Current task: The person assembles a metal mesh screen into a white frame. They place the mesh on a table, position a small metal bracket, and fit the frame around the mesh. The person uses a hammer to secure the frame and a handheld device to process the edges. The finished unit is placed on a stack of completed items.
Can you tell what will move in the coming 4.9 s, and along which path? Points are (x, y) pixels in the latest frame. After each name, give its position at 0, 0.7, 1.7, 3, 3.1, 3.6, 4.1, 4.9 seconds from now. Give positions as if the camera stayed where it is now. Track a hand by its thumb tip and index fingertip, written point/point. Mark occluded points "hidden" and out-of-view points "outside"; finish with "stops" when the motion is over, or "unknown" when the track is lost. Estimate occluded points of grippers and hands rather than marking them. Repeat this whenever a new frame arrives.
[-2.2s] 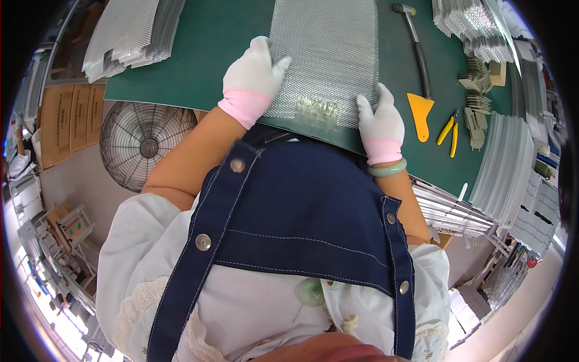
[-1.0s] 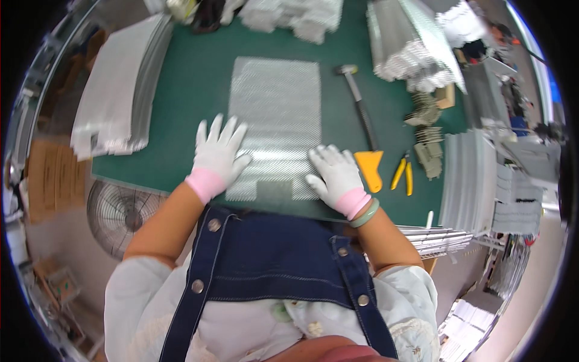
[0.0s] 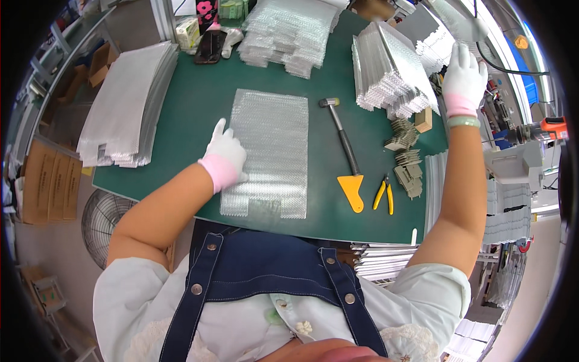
silver mesh sheet: hidden (274, 151) (267, 158) (264, 157) (266, 158) (266, 165) (270, 171) (260, 186)
gray-green latch bracket: (411, 183) (411, 183) (411, 183) (411, 183) (411, 183) (411, 183) (404, 169) (263, 235)
left hand: (244, 179)/(230, 159) (241, 165)/(215, 143) (248, 178)/(223, 161) (231, 176)/(219, 157) (241, 187)/(237, 172) (242, 218)/(237, 207) (243, 238)/(243, 223) (236, 221)/(244, 223)
right hand: (456, 61)/(456, 44) (313, 184)/(328, 165) (293, 196)/(313, 182) (295, 192)/(314, 173) (292, 193)/(304, 177) (286, 207)/(297, 196) (398, 177)/(405, 171) (276, 231)/(267, 230)

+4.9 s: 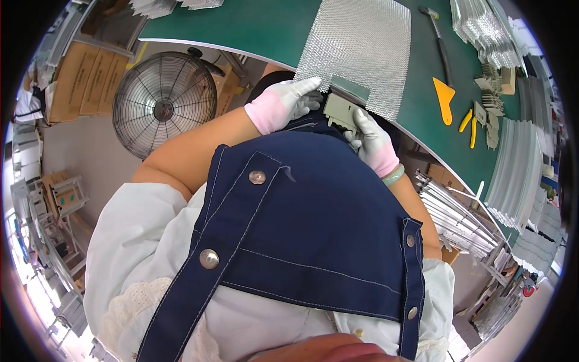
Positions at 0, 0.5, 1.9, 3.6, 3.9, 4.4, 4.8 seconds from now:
silver mesh sheet: (356, 50) (357, 49) (356, 47) (354, 41) stops
gray-green latch bracket: (342, 110) (341, 107) (340, 102) (352, 98) (353, 97) (353, 97) hidden
left hand: (316, 80)/(322, 91) (318, 81)/(324, 87) (324, 93)/(323, 103) (317, 121)/(313, 119) (300, 121)/(282, 118) (296, 120)/(271, 116) (304, 119)/(277, 117)
right hand: (359, 109)/(346, 109) (357, 103)/(348, 108) (374, 107)/(361, 105) (357, 101)/(342, 109) (357, 99)/(343, 108) (353, 113)/(342, 124) (310, 86)/(312, 75)

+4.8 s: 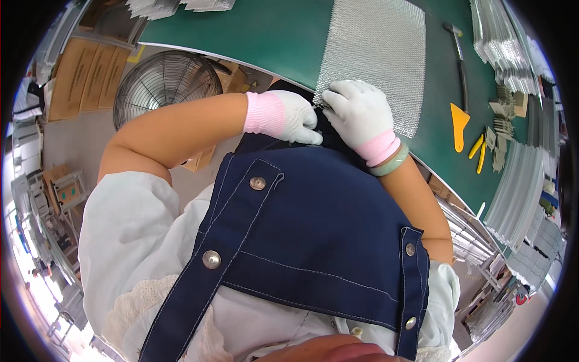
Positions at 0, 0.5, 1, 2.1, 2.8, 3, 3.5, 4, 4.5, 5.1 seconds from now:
silver mesh sheet: (374, 56) (374, 56) (379, 58) hidden (394, 84) (393, 88) (395, 90) (399, 85) (396, 92) (397, 92)
gray-green latch bracket: hidden hidden hidden (389, 128) (392, 148) (389, 154) (389, 152) (394, 145) (388, 154) (389, 153)
left hand: (318, 142)/(290, 137) (349, 150)/(342, 144) (327, 146)/(313, 138) unknown
right hand: (328, 109)/(331, 98) (331, 109)/(329, 97) (325, 109)/(331, 97) (395, 135)/(383, 136) (398, 148)/(386, 147) (394, 155)/(383, 150) (392, 153)/(382, 148) (397, 145)/(385, 140) (390, 155)/(382, 148) (390, 155)/(383, 149)

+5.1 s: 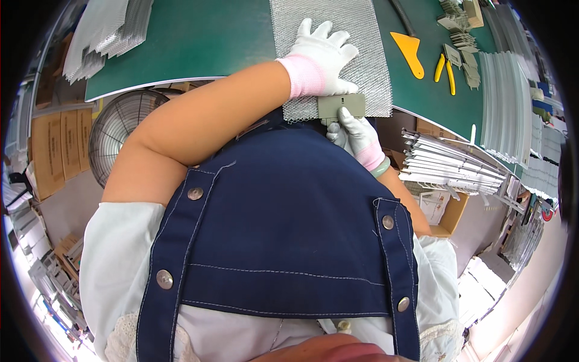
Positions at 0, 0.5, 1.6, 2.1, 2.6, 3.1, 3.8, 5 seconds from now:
silver mesh sheet: (331, 45) (333, 37) (332, 13) outside outside stops
gray-green latch bracket: (341, 106) (339, 98) (326, 67) (305, 43) (326, 42) stops
left hand: (351, 88)/(351, 47) (344, 76)/(348, 45) (303, 8)/outside (304, 6)/outside (298, 54)/(291, 20) (295, 51)/(288, 17) (307, 70)/(314, 28) (327, 28)/(340, 45)
right hand: (344, 108)/(335, 104) (336, 95)/(327, 97) (361, 48)/(371, 50) (432, 170)/(431, 184) (410, 174)/(408, 177) (405, 168)/(404, 166) (406, 166)/(403, 168) (463, 163)/(456, 159)

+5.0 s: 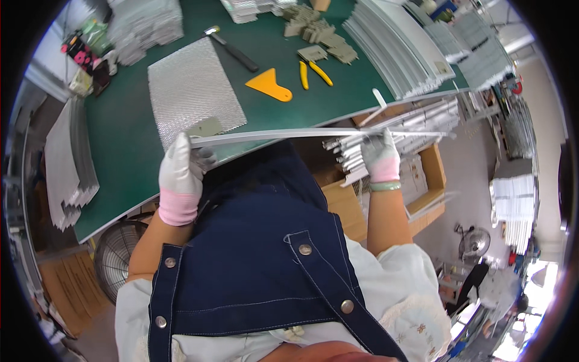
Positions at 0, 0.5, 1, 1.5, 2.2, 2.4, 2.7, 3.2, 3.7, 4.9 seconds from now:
silver mesh sheet: (194, 92) (194, 92) (194, 92) (194, 92) (202, 107) (207, 129) (203, 134) (203, 132) (206, 136) (206, 138)
gray-green latch bracket: (204, 129) (204, 129) (204, 129) (204, 129) (215, 150) (208, 189) (212, 191) (221, 186) (217, 185) (219, 177)
white foldable frame strip: (321, 132) (300, 134) (299, 144) (287, 168) (238, 184) (239, 203) (234, 208) (230, 205) (225, 206) (226, 198)
left hand: (180, 132)/(199, 134) (141, 146)/(160, 144) (163, 153)/(172, 154) (155, 152)/(170, 136) (172, 147)/(166, 144) (170, 169)/(164, 178) (167, 180)/(163, 191) (185, 200)/(189, 203) (180, 198)/(187, 204) (181, 192)/(185, 181)
right hand: (387, 131)/(379, 132) (391, 126)/(390, 130) (391, 136)/(388, 141) (383, 128)/(376, 113) (264, 130)/(267, 123) (268, 149)/(269, 146) (269, 152)/(267, 153) (261, 152)/(258, 152) (259, 168)/(262, 172) (255, 154)/(254, 154)

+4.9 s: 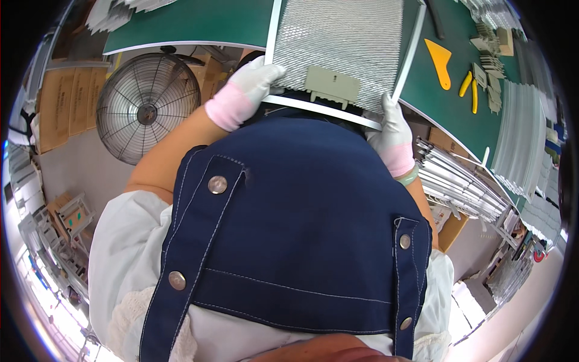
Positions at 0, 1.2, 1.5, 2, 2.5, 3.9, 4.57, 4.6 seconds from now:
left hand: (282, 66)/(289, 59) (281, 94)/(278, 92) (278, 72)/(281, 83) (285, 86)/(290, 82) (289, 60)/(293, 53) (295, 50)/(298, 52) (295, 57)/(301, 58) (295, 57)/(301, 58)
right hand: (383, 98)/(379, 95) (387, 95)/(384, 91) (388, 94)/(385, 89) (387, 96)/(384, 89) (387, 95)/(383, 88) (386, 90)/(385, 89) (379, 95)/(371, 89) (378, 93)/(370, 88)

